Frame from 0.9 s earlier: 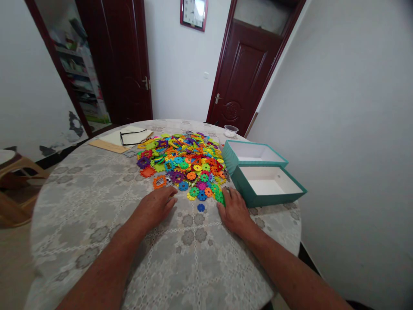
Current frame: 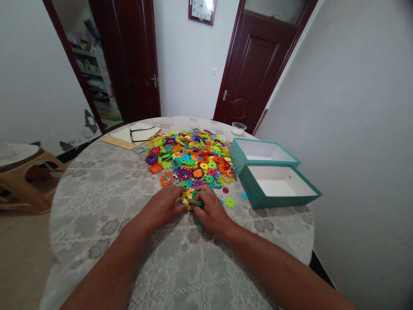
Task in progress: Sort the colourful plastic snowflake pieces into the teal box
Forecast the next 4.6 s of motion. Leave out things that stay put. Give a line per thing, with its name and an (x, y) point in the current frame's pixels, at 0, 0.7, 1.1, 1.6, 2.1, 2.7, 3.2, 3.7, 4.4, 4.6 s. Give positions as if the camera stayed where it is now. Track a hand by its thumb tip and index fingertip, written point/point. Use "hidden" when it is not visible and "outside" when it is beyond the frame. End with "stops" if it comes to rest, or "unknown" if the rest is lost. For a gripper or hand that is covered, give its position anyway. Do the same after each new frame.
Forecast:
grey plastic ring piece: (196, 202) (217, 190) (205, 184) (203, 185) (202, 185) (202, 184) (198, 186) (197, 187) (200, 187) (202, 186)
bunch of green and yellow snowflake pieces: (192, 201) (205, 215) stops
left hand: (185, 205)/(188, 196) (188, 211)/(191, 199) (188, 215)/(191, 202) (188, 215)/(192, 200) (188, 215)/(192, 200) (189, 215)/(190, 200) (189, 214)/(191, 199) (188, 215)/(195, 199) (186, 214)/(195, 200) (187, 214)/(195, 202)
right hand: (195, 205)/(195, 203) (211, 190)/(214, 193) (205, 185)/(200, 181) (206, 187)/(200, 178) (204, 187)/(198, 180) (204, 187)/(199, 183) (201, 190)/(193, 181) (199, 192)/(193, 183) (204, 189)/(198, 188) (204, 187)/(200, 187)

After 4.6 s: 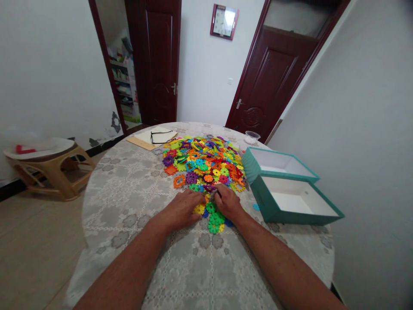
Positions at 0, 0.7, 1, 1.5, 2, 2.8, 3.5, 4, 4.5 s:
grey plastic ring piece: (215, 191) (219, 188) (223, 186) (270, 153) hidden hidden hidden hidden hidden
purple snowflake piece: (210, 189) (215, 186) (217, 187) (265, 157) hidden hidden hidden hidden hidden
bunch of green and yellow snowflake pieces: (216, 221) (216, 221) (216, 221) (216, 221) (216, 221) (216, 221) (216, 221) (221, 218) (217, 210)
left hand: (199, 217)/(207, 206) (201, 209)/(203, 205) (201, 214)/(205, 204) (200, 210)/(204, 203) (194, 200)/(200, 201) (192, 197)/(196, 190) (200, 203)/(200, 206) (213, 230)/(220, 219) (209, 218)/(214, 208)
right hand: (216, 193)/(212, 192) (219, 189)/(214, 185) (222, 189)/(219, 189) (267, 157)/(264, 156) (255, 171)/(251, 167) (240, 213)/(239, 210) (244, 222)/(244, 218) (248, 225)/(245, 218) (228, 207)/(225, 207)

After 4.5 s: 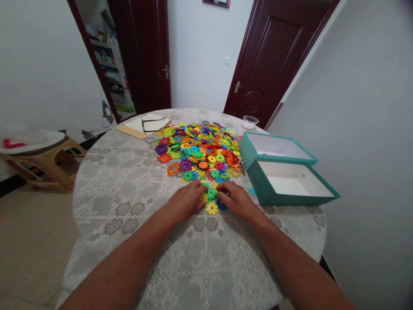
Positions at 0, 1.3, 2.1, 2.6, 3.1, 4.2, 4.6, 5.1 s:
bunch of green and yellow snowflake pieces: (212, 195) (202, 191) (205, 189) (211, 188) (276, 161) (274, 187) (274, 187) hidden
left hand: (204, 204)/(208, 194) (195, 202)/(197, 188) (200, 196)/(204, 189) (198, 199)/(205, 191) (195, 200)/(205, 189) (198, 198)/(204, 188) (194, 206)/(197, 193) (190, 206)/(190, 199)
right hand: (222, 193)/(220, 193) (208, 199)/(207, 185) (210, 193)/(208, 186) (213, 188)/(214, 188) (271, 163)/(270, 161) (234, 186)/(226, 183) (239, 187)/(237, 185) (242, 191)/(241, 190)

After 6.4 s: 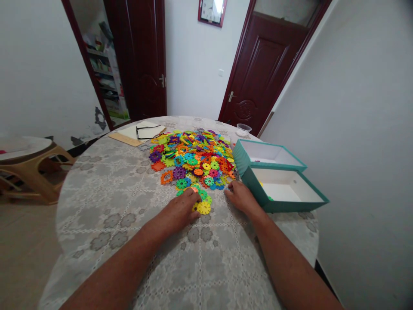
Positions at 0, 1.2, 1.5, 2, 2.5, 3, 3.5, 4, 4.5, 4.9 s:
bunch of yellow snowflake pieces: (203, 208) (203, 208) (204, 204) (265, 174) hidden hidden hidden hidden hidden hidden
small dark red plastic disc: (230, 188) hidden hidden (254, 202) (236, 205) (232, 205) (214, 205) hidden hidden hidden
bunch of orange and green snowflake pieces: (193, 191) (193, 191) (193, 191) (193, 191) (193, 194) (203, 206) (204, 207) (202, 205) (202, 207) (202, 203)
left hand: (197, 214)/(202, 203) (194, 210)/(202, 204) (197, 210)/(204, 199) (185, 200)/(192, 192) (187, 200)/(192, 192) (196, 211)/(203, 204) (193, 214)/(194, 200) (195, 212)/(194, 206) (196, 212)/(201, 208) (196, 210)/(199, 207)
right hand: (227, 190)/(228, 189) (206, 214)/(204, 208) (204, 208)/(200, 205) (266, 177)/(264, 173) (248, 186)/(243, 183) (236, 209)/(233, 208) (213, 210)/(210, 206) (205, 214)/(202, 209) (203, 213)/(200, 209) (205, 208)/(200, 206)

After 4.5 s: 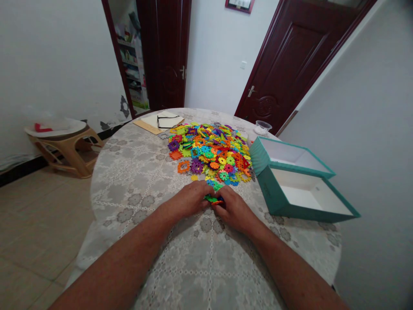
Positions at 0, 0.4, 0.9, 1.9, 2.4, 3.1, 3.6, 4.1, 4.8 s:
bunch of orange and green snowflake pieces: (215, 199) (215, 195) (217, 197) (216, 193) (247, 177) (283, 182) hidden hidden hidden
left hand: (210, 203)/(214, 200) (210, 201)/(213, 198) (210, 198)/(212, 195) (211, 194)/(212, 191) (200, 203)/(207, 191) (201, 203)/(204, 195) (201, 202)/(205, 196) (210, 202)/(215, 194) (208, 200)/(215, 187)
right hand: (216, 205)/(213, 201) (218, 200)/(213, 198) (218, 203)/(214, 201) (219, 198)/(211, 194) (246, 181)/(241, 175) (285, 182)/(281, 174) (231, 194)/(232, 184) (224, 198)/(222, 192) (224, 198)/(220, 184)

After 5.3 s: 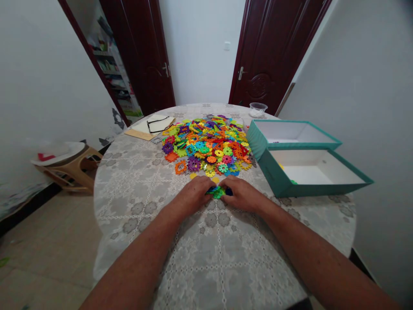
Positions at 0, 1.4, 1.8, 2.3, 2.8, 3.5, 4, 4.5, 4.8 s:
bunch of green snowflake pieces: (217, 192) (215, 192) (215, 194) (214, 187) (230, 178) hidden hidden hidden hidden
left hand: (211, 195)/(216, 191) (209, 199)/(212, 184) (209, 200)/(212, 187) (211, 194)/(218, 186) (212, 190)/(218, 177) (209, 198)/(213, 188) (207, 198)/(212, 186) (206, 199)/(211, 190) (206, 198)/(211, 190)
right hand: (223, 196)/(219, 190) (227, 186)/(224, 185) (219, 201)/(216, 193) (218, 193)/(211, 183) (233, 181)/(228, 177) (293, 162)/(288, 155) (223, 204)/(225, 195) (225, 202)/(223, 199) (231, 203)/(226, 199)

